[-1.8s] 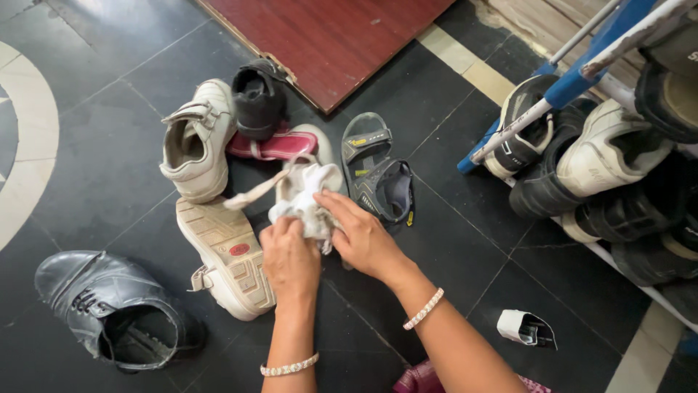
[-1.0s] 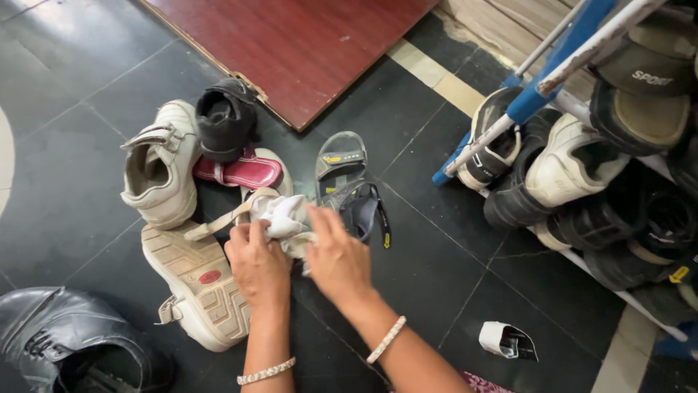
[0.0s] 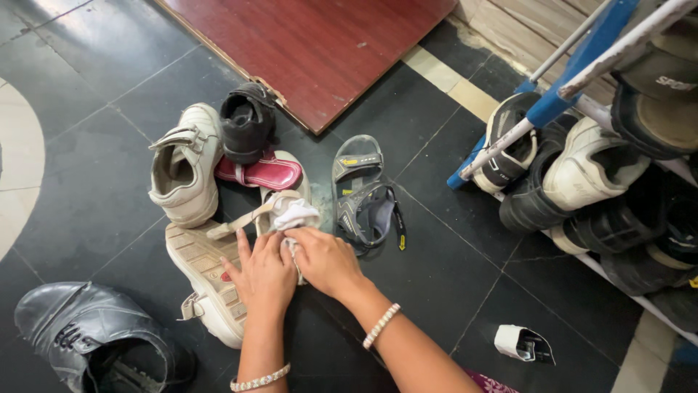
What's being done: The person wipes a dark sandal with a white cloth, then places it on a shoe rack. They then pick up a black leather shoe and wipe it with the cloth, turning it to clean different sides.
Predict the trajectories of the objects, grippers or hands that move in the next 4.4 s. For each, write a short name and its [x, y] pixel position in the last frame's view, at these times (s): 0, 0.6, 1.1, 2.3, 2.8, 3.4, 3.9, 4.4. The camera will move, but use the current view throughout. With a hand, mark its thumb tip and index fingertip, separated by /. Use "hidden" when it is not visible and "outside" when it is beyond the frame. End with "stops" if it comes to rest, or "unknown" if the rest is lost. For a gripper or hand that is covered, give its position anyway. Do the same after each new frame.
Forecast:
dark sandal with yellow accents: [363, 196] [363, 196] [370, 216] [636, 351] [503, 362] [562, 369] outside outside
white wiping cloth: [294, 257] [350, 226] [382, 237] outside outside outside outside [692, 238]
white strap shoe with white stuffing: [284, 222] [270, 240] stops
left hand: [286, 248]/[280, 232] [351, 251]/[349, 225] [334, 244]/[357, 245] outside/[580, 326] [435, 370]/[527, 334] outside/[528, 311] outside/[570, 346] [519, 383]/[542, 317]
right hand: [296, 247]/[290, 232] [358, 246]/[360, 228] [379, 256]/[385, 240] unknown

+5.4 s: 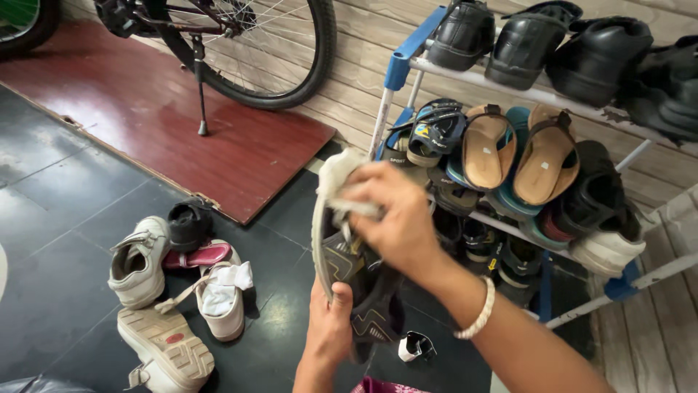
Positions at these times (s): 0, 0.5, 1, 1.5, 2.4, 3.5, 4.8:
dark sandal with yellow accents: [358, 267] [368, 246] [400, 188] [436, 190] [408, 196] [402, 208] [408, 215]
white wiping cloth: [345, 183] [375, 149] [429, 74] [468, 78] [436, 87] [473, 73] [456, 137]
left hand: [341, 285]/[348, 248] [362, 234]/[355, 197] [410, 175]/[387, 141] [446, 202]/[410, 145] [417, 180]/[402, 153] [356, 177]/[400, 184] [381, 210]/[386, 177]
right hand: [350, 214]/[343, 196] [379, 169]/[385, 163] [434, 104]/[440, 69] [462, 110]/[466, 85] [452, 120]/[451, 96] [490, 124]/[483, 81] [466, 121]/[459, 90]

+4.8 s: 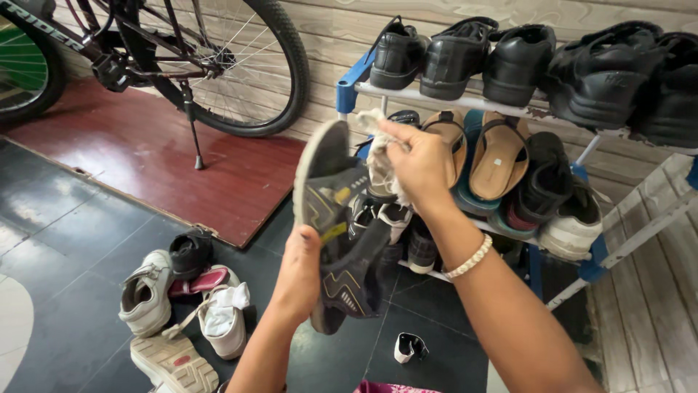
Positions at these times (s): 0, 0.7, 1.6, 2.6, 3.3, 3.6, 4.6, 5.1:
dark sandal with yellow accents: [338, 227] [291, 225] [309, 230] [311, 221] [283, 218] [248, 234] [271, 241] [263, 242]
white wiping cloth: [380, 153] [285, 213] hidden hidden [272, 218] [280, 296] [324, 254] [347, 251]
left hand: [303, 226]/[323, 195] [253, 209]/[303, 202] [269, 216]/[320, 203] [296, 223]/[300, 197] [262, 225]/[294, 205] [184, 242]/[229, 209] [216, 239]/[283, 213] [217, 236]/[271, 217]
right hand: [385, 138]/[375, 113] [297, 255]/[280, 223] [276, 248]/[303, 205] [324, 233]/[317, 218] [302, 253]/[277, 220] [320, 314]/[293, 310] [342, 302]/[319, 297] [375, 261]/[360, 262]

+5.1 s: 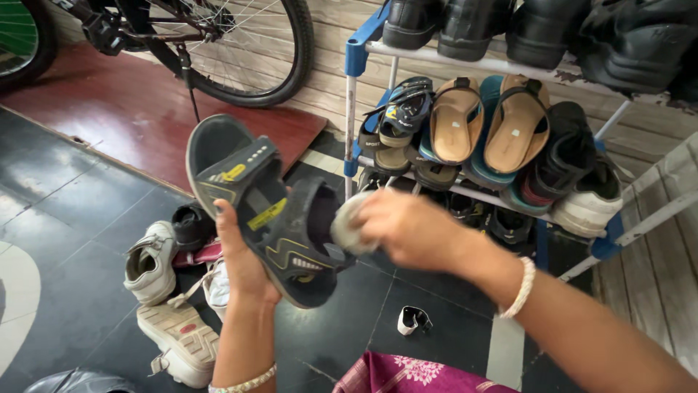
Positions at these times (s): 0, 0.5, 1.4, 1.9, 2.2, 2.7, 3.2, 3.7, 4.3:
dark sandal with yellow accents: [265, 213] [326, 231] [319, 232] [311, 219] [332, 219] [320, 239] [296, 244] [337, 266] [323, 247]
white wiping cloth: [352, 224] [326, 231] [385, 144] [349, 171] [357, 170] [373, 170] [352, 200] [332, 168] [330, 191]
left hand: [216, 205]/[273, 187] [291, 215]/[329, 207] [277, 221]/[326, 209] [259, 219]/[312, 200] [284, 212]/[299, 195] [290, 211]/[304, 201] [267, 207]/[298, 214] [315, 221]/[335, 224] [285, 221]/[292, 209]
right hand: [381, 235]/[366, 235] [346, 233]/[319, 212] [407, 145]/[375, 127] [367, 179]/[349, 165] [363, 191]/[354, 211] [365, 179]/[358, 159] [378, 227]/[349, 217] [374, 189]/[342, 174] [371, 205]/[339, 189]

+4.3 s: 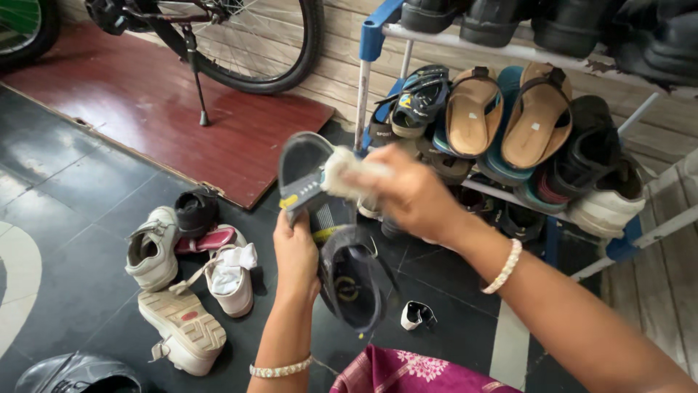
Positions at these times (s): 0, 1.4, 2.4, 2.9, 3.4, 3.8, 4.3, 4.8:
dark sandal with yellow accents: [336, 235] [340, 223] [262, 173] [274, 118] [257, 99] [248, 128] [243, 131] [268, 136]
white wiping cloth: [349, 177] [358, 257] [328, 191] [351, 183] [304, 141] [357, 129] [357, 166] [324, 179]
left hand: [298, 206]/[306, 194] [292, 203]/[311, 191] [218, 166]/[226, 150] [227, 89]/[223, 85] [250, 113]/[220, 88] [208, 106]/[196, 94] [203, 106]/[188, 91] [230, 115]/[232, 100]
right hand: [390, 194]/[359, 176] [361, 260]/[371, 252] [365, 230]/[331, 204] [381, 197]/[352, 191] [334, 183]/[293, 155] [382, 158]/[354, 133] [381, 178]/[351, 165] [364, 208]/[325, 192]

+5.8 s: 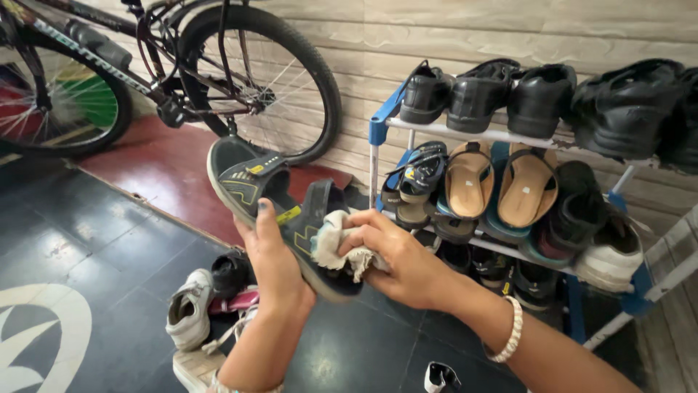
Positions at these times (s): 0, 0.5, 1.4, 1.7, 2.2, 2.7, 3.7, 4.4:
dark sandal with yellow accents: [286, 215] [296, 220] [312, 254] [313, 255] [326, 260] [330, 272] [305, 283] [306, 264]
white wiping cloth: [340, 245] [344, 233] [357, 253] [388, 240] [322, 245] [319, 222] [378, 239] [328, 255]
left hand: [261, 206]/[253, 187] [274, 218]/[310, 201] [269, 249]/[315, 234] [268, 258]/[311, 239] [296, 269]/[315, 243] [293, 271]/[322, 249] [250, 278]/[304, 250] [307, 272]/[307, 244]
right hand: [365, 278]/[348, 255] [384, 249]/[366, 232] [374, 266]/[353, 257] [404, 259]/[383, 256] [315, 297]/[317, 241] [337, 286]/[316, 259] [392, 236]/[368, 228] [337, 271]/[332, 250]

